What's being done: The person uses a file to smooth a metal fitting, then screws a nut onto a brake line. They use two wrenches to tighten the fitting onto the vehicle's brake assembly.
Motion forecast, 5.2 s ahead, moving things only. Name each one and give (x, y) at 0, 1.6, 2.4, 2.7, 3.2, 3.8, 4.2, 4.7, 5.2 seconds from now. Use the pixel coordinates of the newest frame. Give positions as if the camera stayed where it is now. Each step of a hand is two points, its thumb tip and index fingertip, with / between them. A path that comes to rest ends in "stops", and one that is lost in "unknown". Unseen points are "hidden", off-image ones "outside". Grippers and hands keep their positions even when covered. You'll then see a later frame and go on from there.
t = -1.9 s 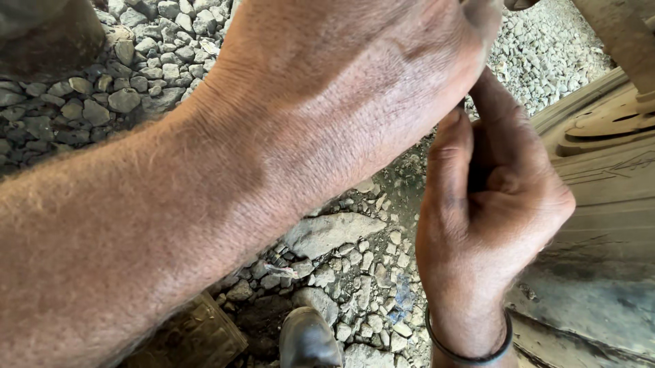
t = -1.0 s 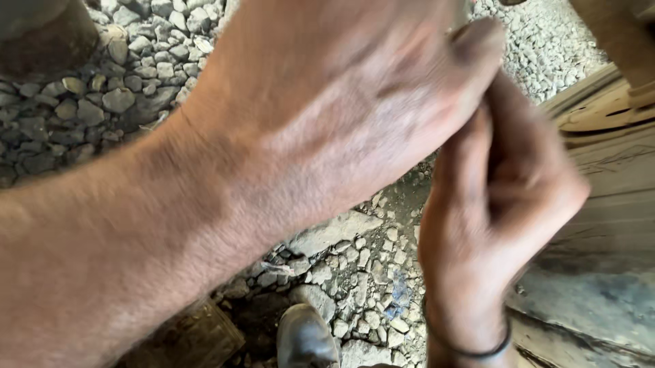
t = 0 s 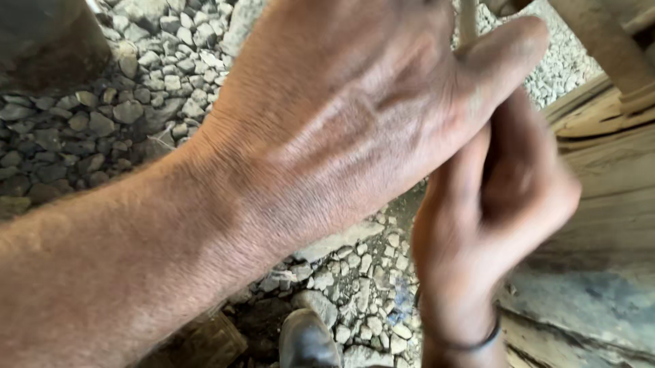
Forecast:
thin flat metal file blade: (468, 20) (445, 29) outside (466, 90) (458, 70) (481, 34) (444, 79) (504, 76) (449, 121)
black brake hose with metal sleeve: hidden hidden hidden (452, 87) outside outside outside hidden (472, 104)
steel hex nut: hidden hidden hidden hidden hidden hidden hidden (488, 13) (443, 84)
right hand: (466, 115)/(476, 85) (447, 119)/(457, 70) (450, 129)/(470, 76) (442, 108)/(475, 44) (441, 133)/(440, 150) (454, 111)/(448, 133) (405, 146)/(398, 160) (461, 169)/(447, 175) (448, 196)/(409, 192)

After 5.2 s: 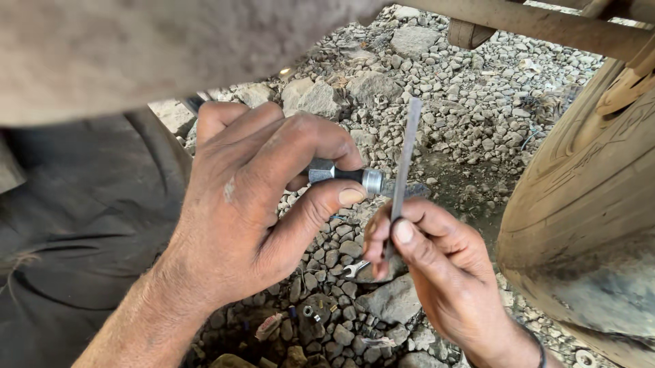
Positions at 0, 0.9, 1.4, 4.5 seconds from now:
thin flat metal file blade: (405, 164) (340, 301) stops
black brake hose with metal sleeve: (350, 177) (358, 183) (362, 174) (361, 166)
steel hex nut: (321, 173) (344, 174) hidden hidden
left hand: (357, 188)/(340, 164) (342, 188)/(354, 161) (348, 176)/(340, 137) (301, 149)/(295, 158)
right hand: (411, 232)/(382, 235) (391, 246)/(390, 243) (369, 182)/(381, 164) (332, 357)/(328, 355)

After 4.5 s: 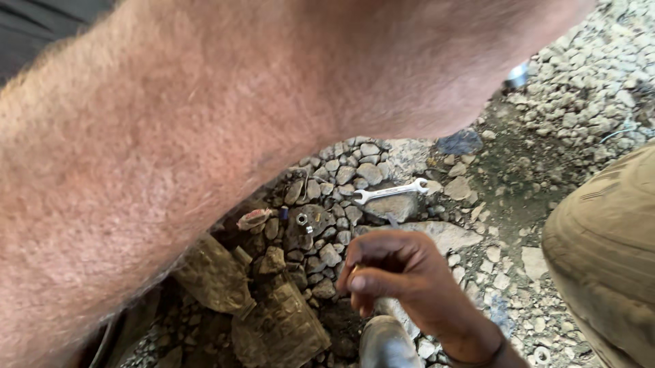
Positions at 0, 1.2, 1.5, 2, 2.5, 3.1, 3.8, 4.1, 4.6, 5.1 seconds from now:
black brake hose with metal sleeve: (517, 75) (561, 113) (543, 121) (554, 130) (547, 149) (574, 159) (513, 78) (501, 99) (503, 109) (505, 119)
small brass tube insert: (354, 271) (545, 146) (534, 153) (545, 163) (549, 170) hidden hidden hidden hidden hidden
left hand: (447, 23)/(431, 35) (536, 110)/(551, 57) (510, 116)/(518, 67) (531, 139)/(500, 107) (527, 156)/(519, 115) (586, 117)/(552, 114) (474, 47)/(435, 72) (488, 55)/(449, 80) (502, 46)/(465, 71) (500, 54)/(464, 79)
right hand: (358, 272)/(353, 269) (534, 158)/(570, 142) (531, 170)/(570, 142) (563, 172)/(561, 146) (566, 167)/(563, 145) (578, 163)/(562, 141) (475, 167)/(451, 168) (502, 144)/(485, 137) (544, 104)/(494, 149) (496, 119)/(493, 112)

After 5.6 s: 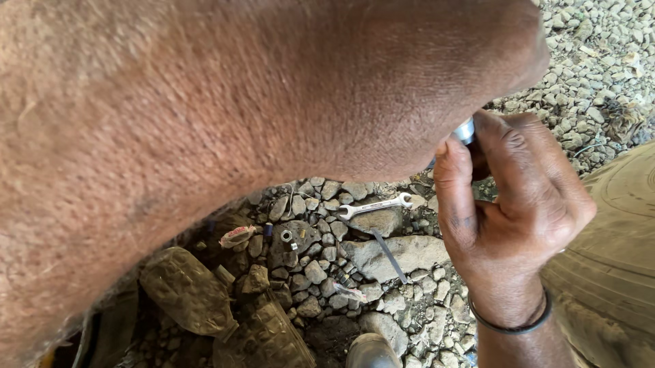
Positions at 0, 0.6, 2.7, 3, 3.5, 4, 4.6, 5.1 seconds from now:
black brake hose with metal sleeve: (464, 130) (453, 119) (462, 112) (492, 86) outside outside (450, 99) (440, 100)
threaded steel union fitting: hidden hidden (401, 220) (487, 134) (508, 127) (512, 126) (453, 127) (486, 132)
left hand: (472, 71)/(438, 94) (472, 60)/(439, 86) (456, 23)/(436, 43) (470, 38)/(482, 36) (475, 78)/(508, 35) (511, 75)/(500, 58) (522, 103)/(511, 75) (383, 210)/(361, 212)
right hand: (456, 133)/(467, 123) (392, 157)/(397, 166) (418, 218)/(402, 210) (490, 157)/(511, 117) (493, 148)/(530, 110) (492, 147)/(531, 110) (443, 128)/(471, 82) (518, 151)/(466, 105)

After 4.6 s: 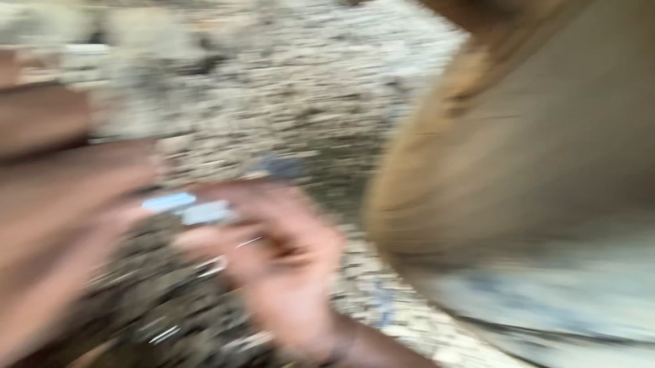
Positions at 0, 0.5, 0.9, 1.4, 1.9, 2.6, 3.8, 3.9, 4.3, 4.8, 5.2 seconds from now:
black brake hose with metal sleeve: (166, 202) (169, 199) (171, 197) (187, 211) (192, 190) outside outside outside outside outside outside
steel hex nut: hidden hidden hidden hidden hidden hidden (161, 171) (159, 168) (146, 128) (140, 157) (127, 142)
threaded steel union fitting: (207, 213) (215, 219) (224, 226) (264, 208) (242, 195) (235, 191) (215, 171) (211, 168) (212, 156) (198, 164) (202, 166)
left hand: (243, 180)/(230, 156) (239, 278)/(226, 284) (161, 227)/(171, 175) (116, 220)/(111, 184) (145, 178)/(150, 122) (147, 190)/(160, 159) (133, 154)/(127, 186) (131, 154)/(124, 180) (127, 159)/(136, 145) (118, 149)/(134, 154) (83, 177)/(137, 145)
right hand: (196, 217)/(208, 167) (278, 211)/(236, 176) (173, 247)/(193, 185) (234, 251)/(251, 204) (222, 218)/(223, 212) (223, 209)/(222, 200) (182, 179)/(202, 167) (180, 178)/(199, 169) (186, 175)/(204, 177) (160, 181)/(197, 161) (172, 181)/(202, 182)

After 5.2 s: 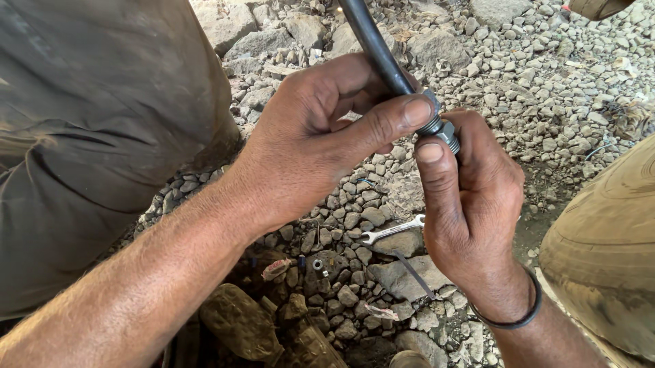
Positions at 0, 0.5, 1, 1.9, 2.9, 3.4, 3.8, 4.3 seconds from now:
black brake hose with metal sleeve: (376, 46) (377, 46) (380, 46) (371, 44) (366, 49) (365, 55) (365, 56) (360, 57)
steel hex nut: (429, 104) (422, 119) (428, 102) (421, 104) (413, 118) (409, 130) (409, 123) (409, 112)
threaded steel union fitting: (443, 134) (438, 137) (447, 131) (439, 129) (429, 139) (425, 145) (426, 144) (428, 140)
left hand: (412, 121)/(417, 109) (424, 103)/(401, 129) (410, 118)/(421, 98) (406, 102)/(412, 112) (408, 99)/(385, 135) (416, 109)/(399, 136) (427, 119)/(409, 130) (401, 133)/(419, 116)
right hand: (430, 139)/(427, 148) (415, 136)/(434, 140) (435, 142)/(434, 142) (421, 136)/(433, 143) (406, 143)/(425, 143) (397, 149)/(422, 146) (402, 147)/(419, 143) (424, 156)/(413, 177)

